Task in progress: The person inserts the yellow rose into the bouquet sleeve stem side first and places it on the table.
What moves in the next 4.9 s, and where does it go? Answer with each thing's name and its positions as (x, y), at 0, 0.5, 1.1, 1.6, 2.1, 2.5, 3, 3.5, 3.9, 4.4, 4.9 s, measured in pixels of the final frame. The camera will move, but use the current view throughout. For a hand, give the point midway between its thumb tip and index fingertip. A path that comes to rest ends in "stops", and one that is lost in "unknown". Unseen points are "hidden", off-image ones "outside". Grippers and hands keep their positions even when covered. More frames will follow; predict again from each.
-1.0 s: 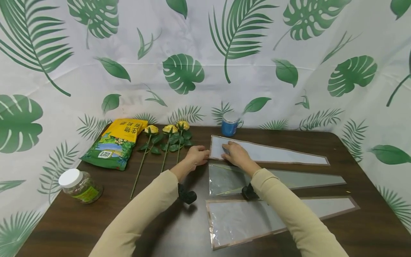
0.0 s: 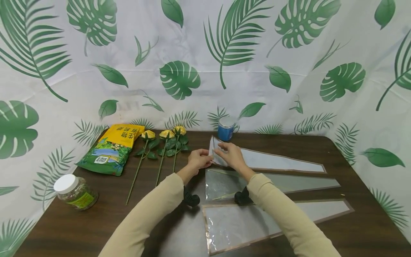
yellow rose with stem: (177, 145) (177, 145) (177, 145) (177, 145) (177, 145) (177, 145) (189, 146) (186, 122) (168, 119) (177, 127) (182, 130)
left hand: (214, 155) (212, 149) (208, 152) (173, 155) (176, 160) (180, 160) (185, 158) (192, 139) (185, 128) (194, 136) (199, 139)

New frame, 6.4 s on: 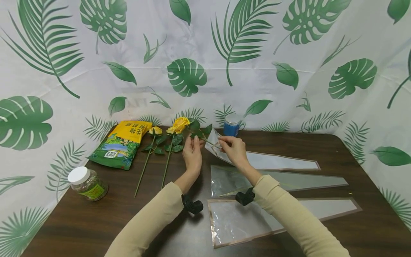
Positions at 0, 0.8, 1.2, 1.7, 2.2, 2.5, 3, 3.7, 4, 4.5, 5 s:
yellow rose with stem: (198, 131) (199, 133) (199, 135) (198, 139) (202, 139) (203, 140) (210, 143) (212, 145) (211, 148) (215, 152) (221, 149)
left hand: (199, 135) (196, 131) (193, 134) (192, 139) (190, 135) (188, 134) (196, 139) (205, 145) (206, 146) (216, 152) (221, 150)

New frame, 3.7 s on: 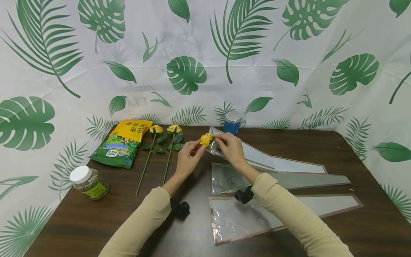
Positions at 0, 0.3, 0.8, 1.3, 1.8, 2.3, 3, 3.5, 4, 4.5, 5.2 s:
yellow rose with stem: (213, 143) (211, 146) (215, 150) (221, 147) (248, 148) stops
white bouquet sleeve with copper border: (263, 160) (261, 156) (260, 152) (263, 152) (262, 150) (262, 148) (268, 149) stops
left hand: (205, 144) (206, 144) (217, 150) (221, 148) (217, 147) (216, 152) (213, 152) (207, 177) (214, 176) (222, 176) (222, 167)
right hand: (217, 137) (215, 139) (215, 142) (223, 141) (261, 151) (262, 149) (266, 148) (236, 178) (235, 178) (234, 172) (228, 167)

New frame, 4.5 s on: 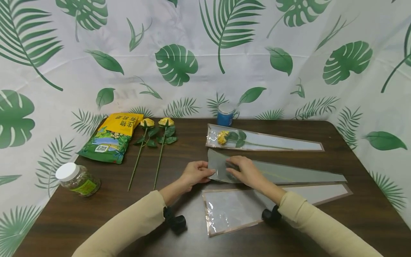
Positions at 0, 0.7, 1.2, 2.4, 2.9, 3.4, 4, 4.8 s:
yellow rose with stem: (164, 139) (164, 139) (164, 139) (173, 137) (167, 118) (175, 128) (181, 133) (193, 141)
grey-green translucent bouquet sleeve: (271, 173) (267, 170) (268, 172) (270, 172) (268, 171) (267, 172) (268, 180) (269, 180)
left hand: (215, 169) (215, 161) (209, 161) (175, 147) (182, 126) (193, 137) (198, 142) (200, 146)
right hand: (227, 165) (222, 161) (224, 160) (224, 160) (223, 159) (221, 157) (219, 151) (218, 149)

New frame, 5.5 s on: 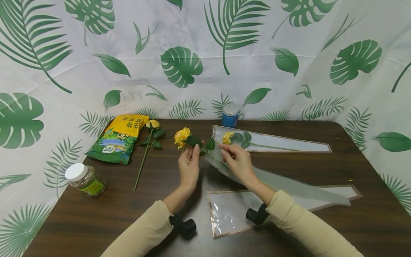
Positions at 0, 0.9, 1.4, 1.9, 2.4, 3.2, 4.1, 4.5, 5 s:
yellow rose with stem: (202, 147) (205, 148) (205, 149) (212, 152) (216, 156) (214, 164) (241, 168) (244, 165) (244, 165)
grey-green translucent bouquet sleeve: (274, 182) (275, 183) (275, 183) (276, 182) (277, 182) (273, 174) (267, 172) (266, 167) (269, 168)
left hand: (201, 144) (193, 139) (189, 136) (196, 144) (204, 150) (217, 165) (221, 170) (214, 174) (211, 176)
right hand: (222, 149) (222, 148) (221, 149) (222, 149) (221, 149) (215, 156) (265, 173) (268, 169) (270, 169)

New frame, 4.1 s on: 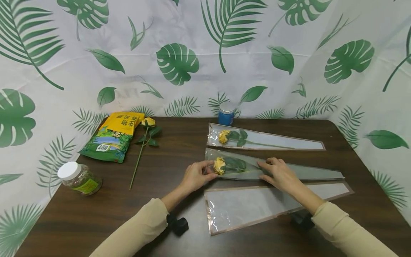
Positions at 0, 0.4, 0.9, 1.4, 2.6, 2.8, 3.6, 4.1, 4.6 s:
white bouquet sleeve with copper border: (266, 203) (266, 203) (266, 203) (266, 203) (275, 192) (278, 194) (262, 193) (261, 195) (259, 197)
left hand: (217, 168) (211, 172) (207, 174) (197, 198) (215, 199) (220, 196) (208, 190) (150, 158) (135, 163)
right hand: (261, 170) (264, 167) (266, 167) (252, 201) (248, 198) (237, 191) (226, 182) stops

